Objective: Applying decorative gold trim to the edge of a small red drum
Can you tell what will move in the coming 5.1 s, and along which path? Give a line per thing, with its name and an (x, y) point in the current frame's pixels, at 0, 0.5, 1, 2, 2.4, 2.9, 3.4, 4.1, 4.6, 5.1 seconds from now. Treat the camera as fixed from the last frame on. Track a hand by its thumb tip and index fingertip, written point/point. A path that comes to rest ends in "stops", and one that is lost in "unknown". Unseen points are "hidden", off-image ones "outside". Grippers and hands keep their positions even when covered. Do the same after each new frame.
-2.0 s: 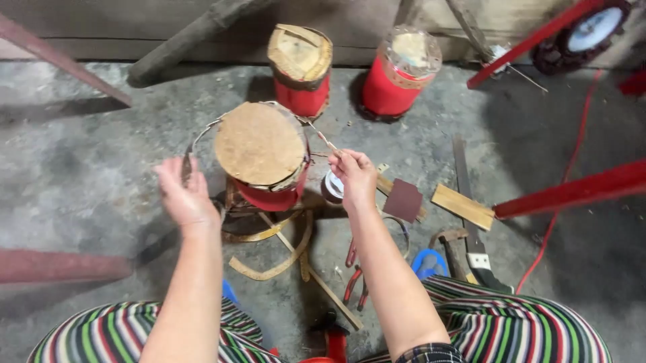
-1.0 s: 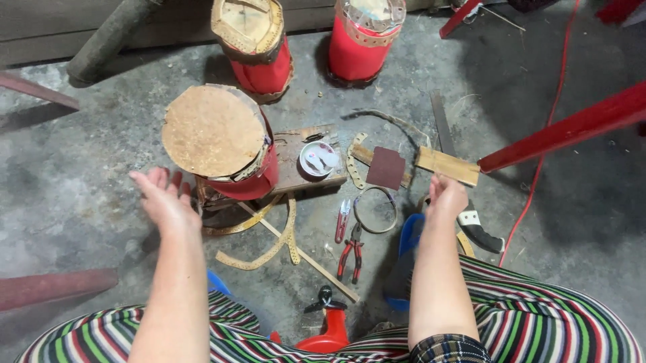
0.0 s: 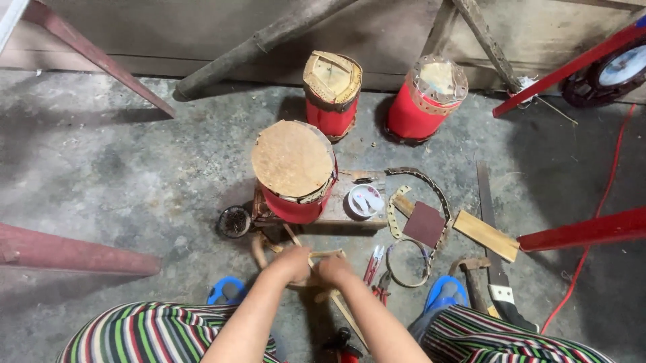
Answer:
long gold trim strip: (315, 256) (323, 230) (314, 168) (296, 111) (295, 112) (292, 118) stops
left hand: (309, 269)/(310, 260) (312, 236)/(318, 233) (261, 175)/(267, 178) (250, 129)/(255, 127) (250, 132)/(255, 127) (248, 141)/(256, 139) (252, 146)/(259, 144) (250, 153)/(255, 150) (250, 165)/(251, 159) (253, 174)/(252, 165)
right hand: (317, 271)/(318, 280) (330, 220)/(321, 212) (359, 196)/(353, 191) (342, 132)/(338, 124) (340, 136)/(337, 127) (337, 145)/(331, 133) (339, 148)/(333, 137) (338, 145)/(330, 133) (340, 155)/(339, 148) (336, 184)/(340, 170)

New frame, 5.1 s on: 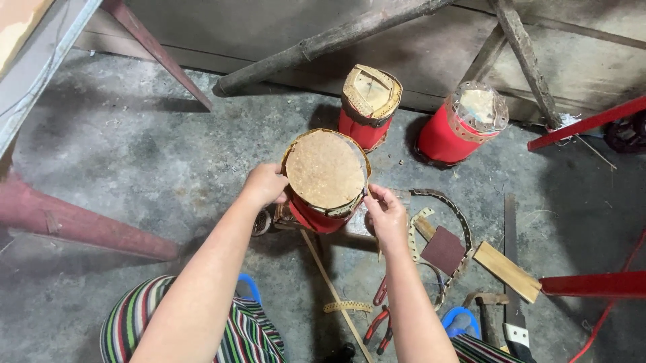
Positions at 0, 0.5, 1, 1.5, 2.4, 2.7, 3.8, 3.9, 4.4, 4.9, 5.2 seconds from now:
long gold trim strip: (327, 130) (326, 128) (325, 129) (328, 129) (334, 128) (335, 128) (335, 129) (339, 130) (348, 132) stops
left hand: (284, 180)/(284, 171) (304, 207)/(299, 195) (312, 218)/(284, 179) (338, 226)/(282, 176) (338, 219)/(299, 195) (329, 204)/(297, 192) (300, 206)/(300, 202) (302, 205)/(302, 206) (309, 201)/(306, 207) (311, 198)/(308, 202) (314, 201)/(313, 204)
right hand: (365, 202)/(370, 188) (357, 203)/(367, 188) (354, 211)/(360, 206) (353, 218)/(353, 210) (340, 225)/(351, 212) (341, 224)/(352, 211) (331, 218)/(350, 214) (334, 218)/(353, 213) (345, 215)/(355, 207) (332, 218)/(347, 209) (329, 216)/(348, 201)

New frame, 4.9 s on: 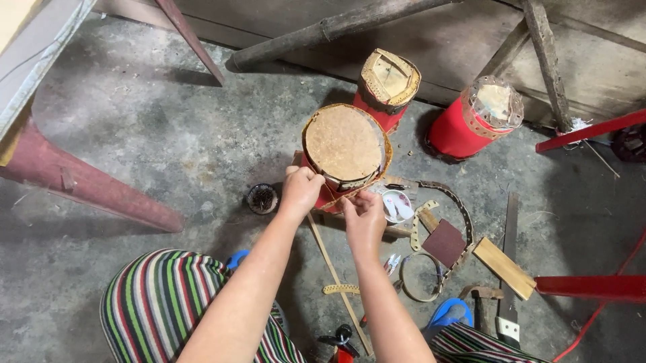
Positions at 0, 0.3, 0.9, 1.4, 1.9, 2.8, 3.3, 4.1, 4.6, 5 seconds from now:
left hand: (322, 180)/(318, 184) (326, 183)/(324, 186) (333, 202)/(322, 189) (323, 176)/(317, 179) (322, 174)/(320, 181) (327, 179)/(326, 184) (325, 187)/(325, 193) (330, 187)/(328, 194) (335, 194)/(331, 191) (334, 180)/(324, 186)

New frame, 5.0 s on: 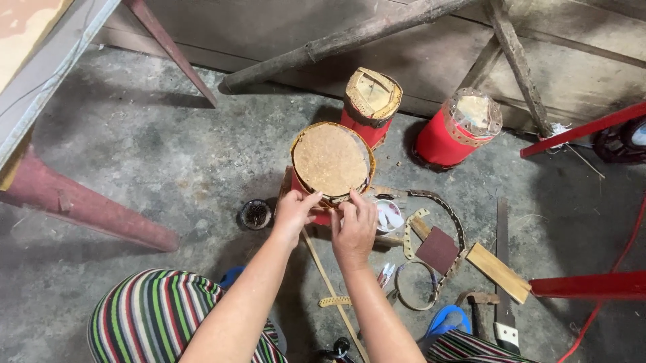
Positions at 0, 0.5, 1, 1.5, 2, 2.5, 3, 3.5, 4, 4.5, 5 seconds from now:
left hand: (323, 192)/(314, 198) (322, 212)/(315, 199) (326, 217)/(317, 199) (327, 214)/(325, 203) (334, 212)/(322, 205) (336, 207)/(322, 201) (335, 205)/(314, 203) (335, 207)/(329, 205) (328, 204)/(328, 208) (330, 197)/(327, 203) (324, 201)/(316, 205)
right hand: (330, 209)/(340, 209) (344, 221)/(349, 216) (350, 224)/(353, 221) (350, 225)/(352, 222) (346, 227)/(349, 223) (345, 225)/(346, 222) (340, 218)/(345, 218) (333, 210)/(340, 212) (331, 201)/(340, 206) (331, 204)/(342, 198) (371, 160)/(373, 159)

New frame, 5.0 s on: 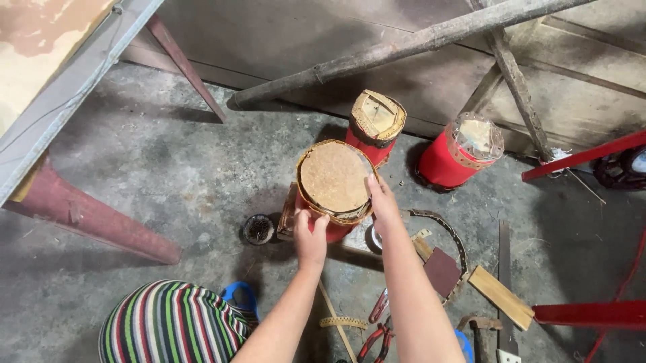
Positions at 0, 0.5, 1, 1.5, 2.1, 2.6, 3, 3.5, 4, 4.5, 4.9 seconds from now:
wide red drum with tan top: (334, 186) (349, 188) (329, 206) (323, 213) (318, 214) (319, 217) (328, 223) stops
long gold trim strip: (363, 154) (342, 216) (381, 199) (369, 204) (371, 208) (374, 208) (380, 217) (370, 214) (372, 217) stops
left hand: (326, 216)/(317, 220) (340, 220)/(332, 212) (384, 244)/(376, 231) (369, 242)/(362, 230) (370, 247)/(364, 233) (368, 244)/(368, 233) (366, 227)/(372, 215) (363, 226)/(376, 211) (371, 228)/(376, 212) stops
right hand: (373, 178)/(375, 177) (393, 201)/(390, 194) (381, 235)/(366, 231) (367, 262)/(360, 257) (380, 249)/(378, 241) (377, 241)/(381, 230) (380, 243)/(384, 237) (374, 244)/(377, 236) (375, 241)/(376, 240) stops

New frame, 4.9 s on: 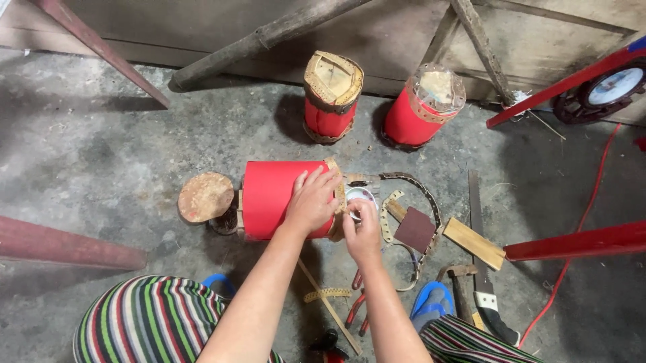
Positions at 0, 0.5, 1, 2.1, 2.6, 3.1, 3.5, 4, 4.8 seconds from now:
wide red drum with tan top: (291, 200) (290, 200) (290, 200) (294, 211) (294, 213) (294, 217) (294, 214) stops
long gold trim strip: (337, 190) (338, 193) (336, 195) (363, 136) (366, 123) (368, 125) (330, 154) (333, 184) (337, 191)
left hand: (339, 202)/(341, 179) (341, 203)/(337, 179) (322, 194)/(332, 177) (332, 215)/(331, 201) (334, 226)/(331, 211) (333, 236)/(333, 222) (333, 231)/(333, 214) (335, 220)/(339, 201) (342, 222)/(336, 201)
right hand: (346, 213)/(349, 211) (349, 225)/(351, 209) (338, 213)/(350, 209) (398, 134)/(394, 125) (407, 101)/(399, 98) (415, 99)/(408, 97) (361, 150)/(346, 150) (348, 228)/(344, 219) (349, 229)/(346, 226)

